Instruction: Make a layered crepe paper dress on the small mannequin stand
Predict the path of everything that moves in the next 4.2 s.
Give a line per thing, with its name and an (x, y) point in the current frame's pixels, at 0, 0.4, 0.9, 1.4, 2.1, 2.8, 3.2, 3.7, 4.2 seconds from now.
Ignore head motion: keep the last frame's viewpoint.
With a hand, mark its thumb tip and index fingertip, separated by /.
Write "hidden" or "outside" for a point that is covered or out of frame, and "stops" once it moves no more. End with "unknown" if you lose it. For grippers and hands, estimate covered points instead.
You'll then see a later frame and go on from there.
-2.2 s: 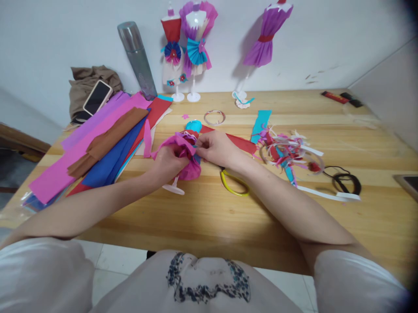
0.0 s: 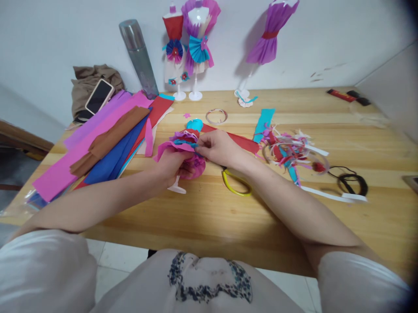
right hand: (196, 149)/(203, 154) (196, 149)/(204, 154) (198, 150)/(205, 154) (202, 145)/(204, 152) (200, 149)/(188, 151) (207, 153)/(196, 157) (206, 148)/(195, 152) (203, 150)/(192, 153) (203, 152)/(192, 155)

